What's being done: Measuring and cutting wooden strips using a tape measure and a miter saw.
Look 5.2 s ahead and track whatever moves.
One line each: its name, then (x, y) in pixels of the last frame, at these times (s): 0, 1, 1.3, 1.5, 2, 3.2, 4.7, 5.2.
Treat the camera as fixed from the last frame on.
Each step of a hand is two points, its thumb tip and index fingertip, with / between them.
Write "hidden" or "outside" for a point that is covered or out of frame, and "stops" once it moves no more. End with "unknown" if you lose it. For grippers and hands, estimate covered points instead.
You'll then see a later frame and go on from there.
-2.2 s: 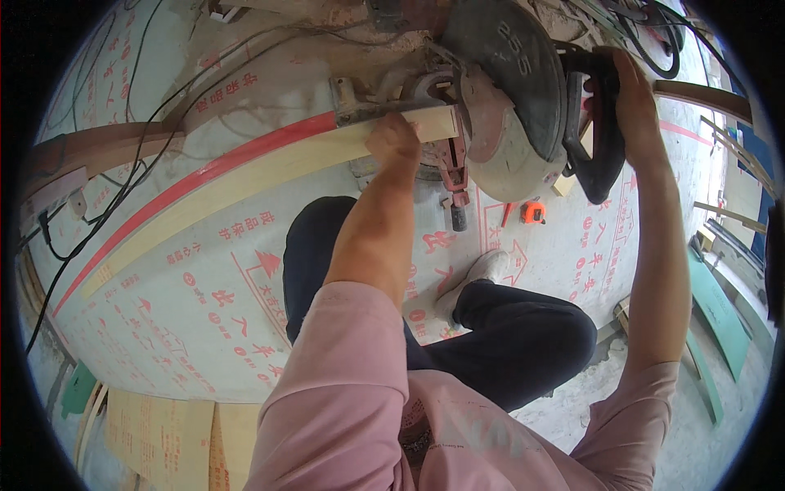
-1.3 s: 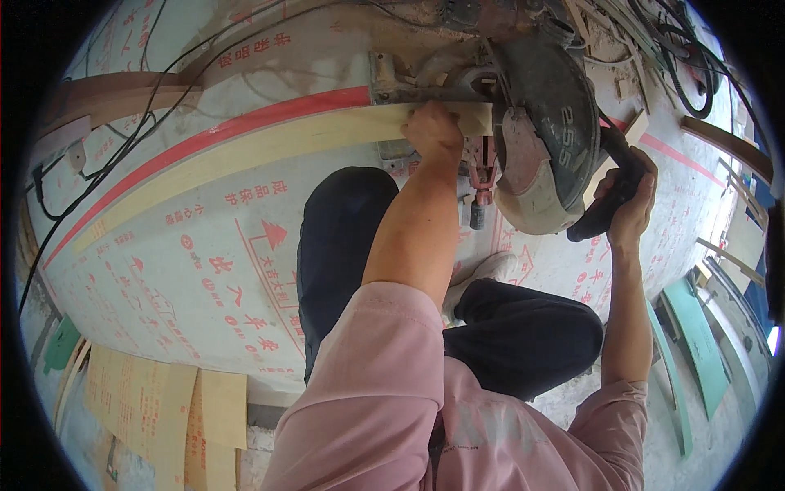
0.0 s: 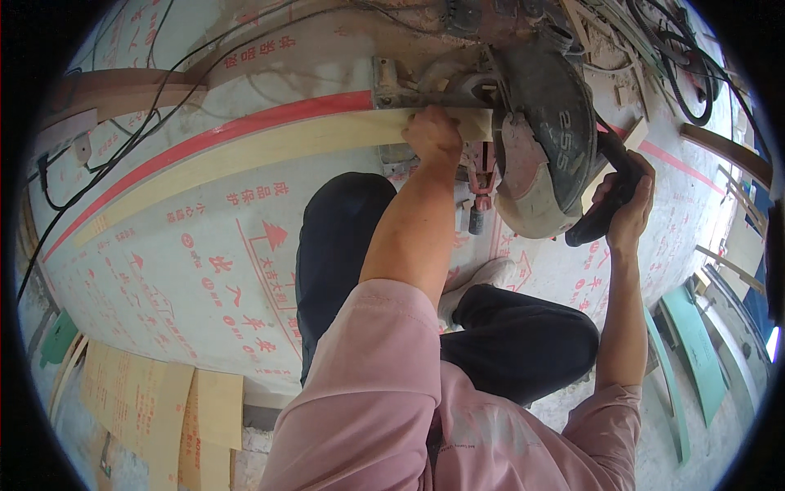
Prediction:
miter saw with black handle: (538, 137) (568, 119) (565, 121) (566, 122) (564, 121) (547, 127) (541, 132) (540, 136)
left hand: (457, 123)/(439, 120) (412, 115)/(384, 97) (400, 117)/(364, 96) (401, 118)/(369, 98) (393, 117)/(369, 97) (446, 145)/(460, 121) (447, 149)/(461, 118) (448, 152)/(457, 130)
right hand: (651, 175)/(627, 150) (669, 89)/(642, 99) (669, 88)/(640, 99) (671, 92)/(642, 100) (670, 94)/(640, 100) (662, 145)/(634, 124) (654, 169)/(630, 143) (648, 173)/(625, 149)

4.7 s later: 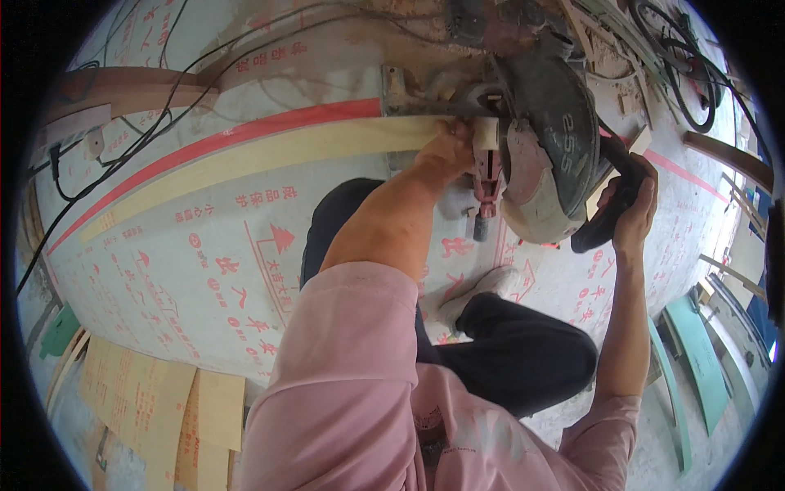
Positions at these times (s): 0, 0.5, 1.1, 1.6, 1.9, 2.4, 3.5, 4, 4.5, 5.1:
long pale wooden strip: (272, 150) (273, 151) (274, 153) (272, 152) (266, 154) (272, 149) (337, 187) (341, 188) (325, 230) (309, 241)
miter saw with black handle: (543, 141) (543, 144) (540, 146) (544, 150) (538, 145) (554, 142) (559, 103) stops
red pencil: (540, 245) (540, 245) (540, 245) (540, 245) (540, 245) (540, 245) (526, 209) (534, 234) (539, 175) (522, 161)
small wooden offcut: hidden hidden hidden hidden hidden hidden (499, 125) (499, 125) (499, 125) (511, 151)
left hand: (453, 158)/(467, 128) (454, 161)/(464, 140) (454, 157)/(464, 140) (453, 154)/(463, 136) (453, 154)/(465, 138) (442, 144)/(456, 128) (338, 207)/(346, 174) (339, 210)/(353, 167) (341, 246)/(351, 212) (346, 251)/(355, 223)
right hand: (654, 176)/(631, 151) (648, 180)/(627, 157) (645, 186)/(625, 161) (640, 193)/(620, 167) (622, 203)/(608, 177) (634, 160)/(613, 151) (514, 227)/(521, 227) (534, 236)/(537, 232) (520, 176)/(531, 165) (511, 159)/(516, 154)

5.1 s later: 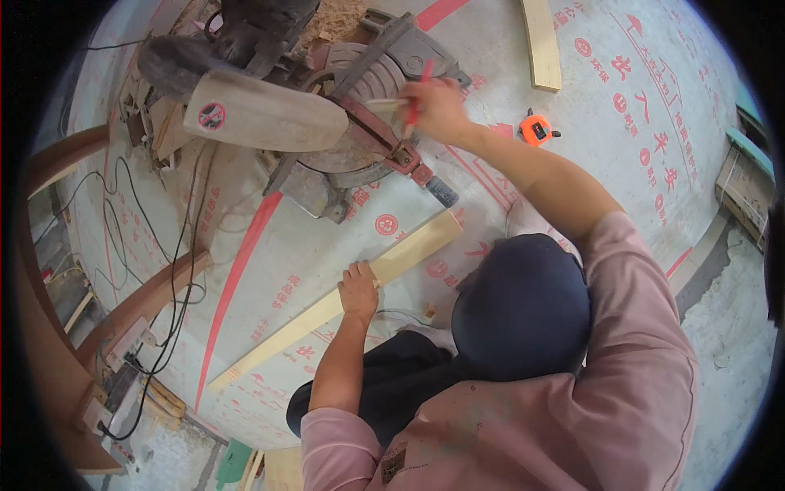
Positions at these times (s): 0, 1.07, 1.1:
red pencil: (418, 98) (536, 45) (534, 43)
small wooden offcut: (388, 106) (509, 11) (506, 9)
right hand: (407, 108)/(408, 98) (518, 22)/(499, 39) (516, 18)/(498, 35)

